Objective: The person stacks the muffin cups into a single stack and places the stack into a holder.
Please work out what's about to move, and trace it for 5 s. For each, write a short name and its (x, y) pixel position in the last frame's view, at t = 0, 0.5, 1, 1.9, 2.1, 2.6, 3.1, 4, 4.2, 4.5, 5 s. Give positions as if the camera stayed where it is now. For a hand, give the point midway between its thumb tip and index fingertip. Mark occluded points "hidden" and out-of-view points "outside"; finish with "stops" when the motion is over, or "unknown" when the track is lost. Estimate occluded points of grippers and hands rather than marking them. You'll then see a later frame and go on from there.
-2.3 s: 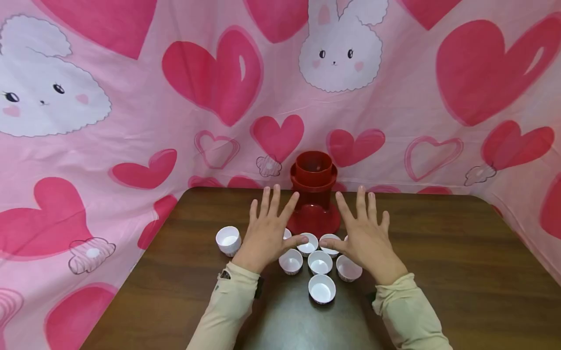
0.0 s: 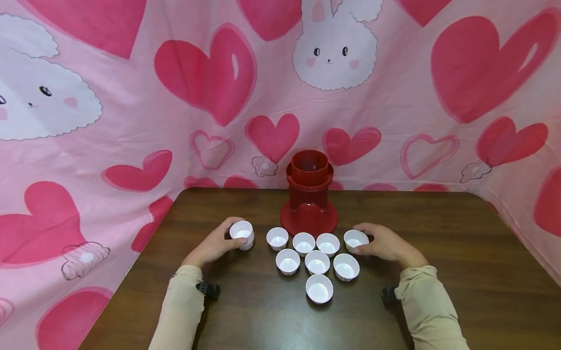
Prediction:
short stack of white muffin cups: (242, 234) (243, 236) (243, 236) (243, 236) (244, 236) (242, 234) (243, 235) (242, 236) (242, 237) (242, 240) (241, 246)
white muffin cup: (356, 241) (355, 234) (351, 227) (317, 212) (304, 211) (273, 200) (258, 205) (247, 220) (245, 222) (242, 225) (241, 233)
right hand: (354, 244) (354, 233) (350, 225) (318, 211) (305, 210) (273, 199) (258, 205) (248, 221) (244, 223) (242, 225) (242, 232)

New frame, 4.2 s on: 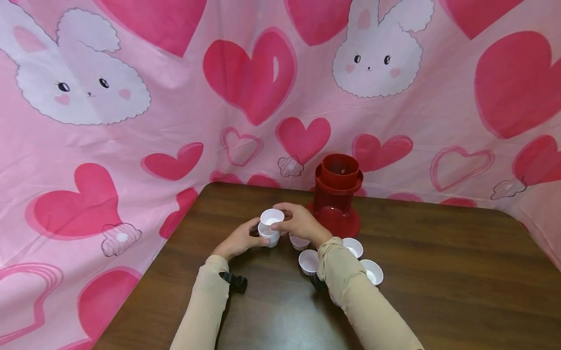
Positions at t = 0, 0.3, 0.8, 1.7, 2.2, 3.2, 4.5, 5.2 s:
white muffin cup: (273, 220) (270, 223) (269, 229) stops
right hand: (270, 221) (268, 223) (268, 230) (273, 231) (298, 220) (373, 252) (369, 279) (378, 275)

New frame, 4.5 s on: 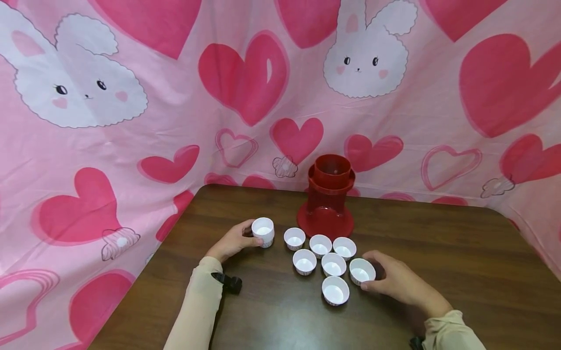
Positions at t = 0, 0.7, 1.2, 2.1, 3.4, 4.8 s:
white muffin cup: (362, 272) (370, 269) (373, 266) (369, 259) (311, 232) (271, 221)
right hand: (361, 276) (370, 272) (373, 268) (369, 259) (310, 233) (269, 222)

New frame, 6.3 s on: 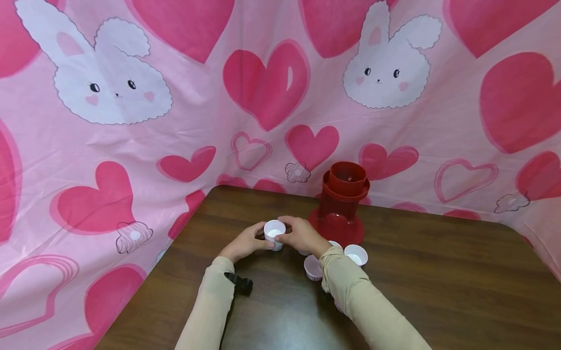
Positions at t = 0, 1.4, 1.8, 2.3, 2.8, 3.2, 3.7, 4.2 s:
right hand: (275, 231) (330, 227) (354, 238) (361, 255) stops

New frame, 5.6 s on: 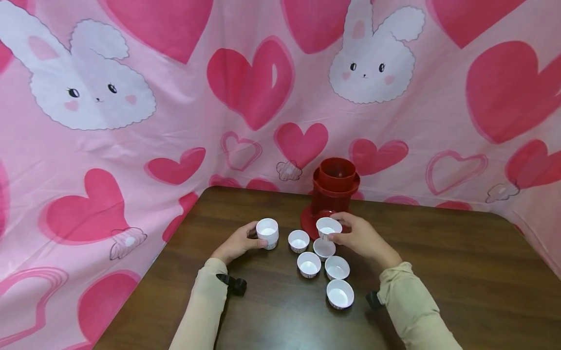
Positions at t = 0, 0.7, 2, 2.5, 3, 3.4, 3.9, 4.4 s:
white muffin cup: (329, 228) (311, 217) (280, 221) (271, 221) (266, 223) (264, 226) (264, 229) (265, 231)
right hand: (330, 229) (312, 217) (279, 223) (271, 223) (266, 223) (264, 225) stops

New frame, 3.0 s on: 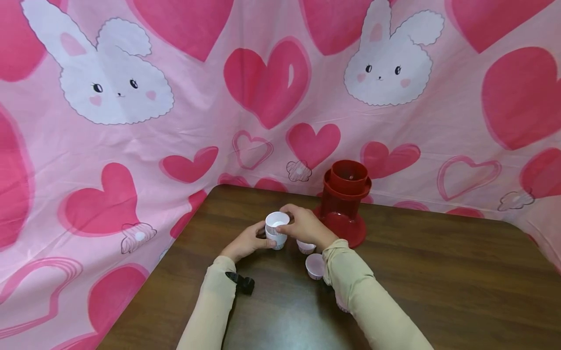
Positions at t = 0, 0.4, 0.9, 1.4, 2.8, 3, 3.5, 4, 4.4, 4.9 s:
right hand: (277, 223) (276, 224) (275, 229) (276, 228) (327, 225) (341, 233) (358, 262) (357, 270) (355, 271) (349, 272)

